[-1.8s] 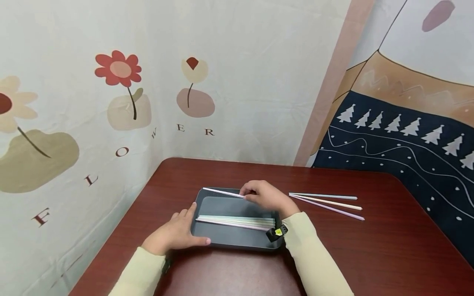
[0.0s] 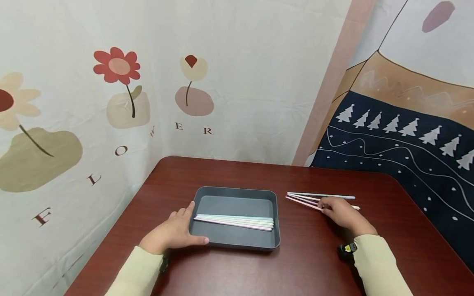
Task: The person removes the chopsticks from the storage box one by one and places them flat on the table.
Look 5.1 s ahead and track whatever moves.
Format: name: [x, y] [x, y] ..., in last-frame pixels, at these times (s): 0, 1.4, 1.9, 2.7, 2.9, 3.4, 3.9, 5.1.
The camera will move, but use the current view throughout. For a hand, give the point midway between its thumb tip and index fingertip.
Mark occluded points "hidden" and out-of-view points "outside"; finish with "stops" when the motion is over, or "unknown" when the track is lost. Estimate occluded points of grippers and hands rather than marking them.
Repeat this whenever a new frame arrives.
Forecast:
right hand: [315, 211] [314, 212] [314, 211] [276, 193] [264, 193] [239, 203] [229, 214] [231, 214]

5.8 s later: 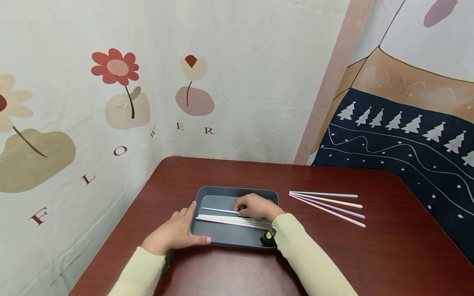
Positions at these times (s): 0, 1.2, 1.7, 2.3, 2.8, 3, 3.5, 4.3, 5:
light blue chopstick: [238, 212] [242, 196] [270, 191] [306, 200] [320, 210] [320, 210] [323, 213] stops
right hand: [230, 214] [236, 198] [263, 193] [301, 200] [312, 210] [313, 212] [316, 213] stops

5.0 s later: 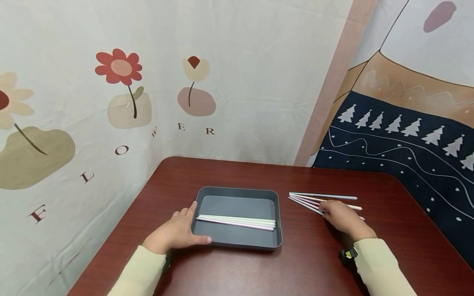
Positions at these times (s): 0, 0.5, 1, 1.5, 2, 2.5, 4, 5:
pale green chopstick: hidden hidden hidden hidden [237, 218] [237, 218] [240, 213] [244, 201]
right hand: [317, 215] [317, 215] [306, 201] [273, 194] [248, 203] [238, 214] [236, 216] [243, 204]

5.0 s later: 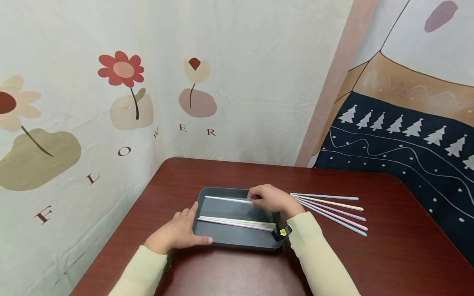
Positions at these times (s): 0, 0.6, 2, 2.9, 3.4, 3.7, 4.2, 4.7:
pale green chopstick: [245, 201] [275, 202] [324, 215] [325, 219] stops
right hand: [244, 204] [274, 205] [323, 219] [324, 224] stops

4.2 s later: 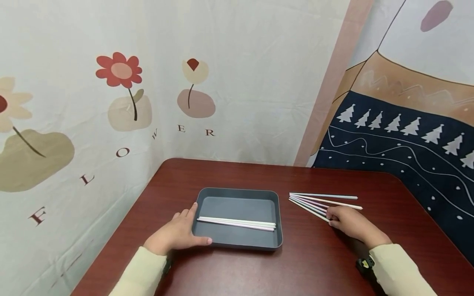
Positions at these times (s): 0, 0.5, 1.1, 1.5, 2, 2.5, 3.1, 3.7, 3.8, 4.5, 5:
cream chopstick: hidden hidden hidden hidden [237, 221] [237, 221] [238, 221] [239, 216] [239, 215] [240, 211] [246, 202]
right hand: [323, 224] [323, 223] [303, 210] [266, 205] [243, 212] [235, 220] [235, 223] [235, 218] [234, 218] [236, 213] [242, 205]

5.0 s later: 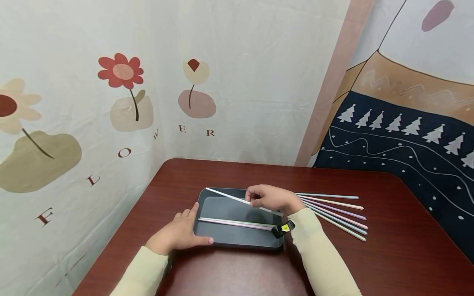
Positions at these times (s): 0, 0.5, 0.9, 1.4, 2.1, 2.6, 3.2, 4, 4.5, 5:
cream chopstick: [247, 202] [272, 199] [296, 204] [320, 215] [324, 220] stops
right hand: [243, 205] [269, 202] [292, 206] [316, 217] [321, 223] [321, 224] [320, 224] stops

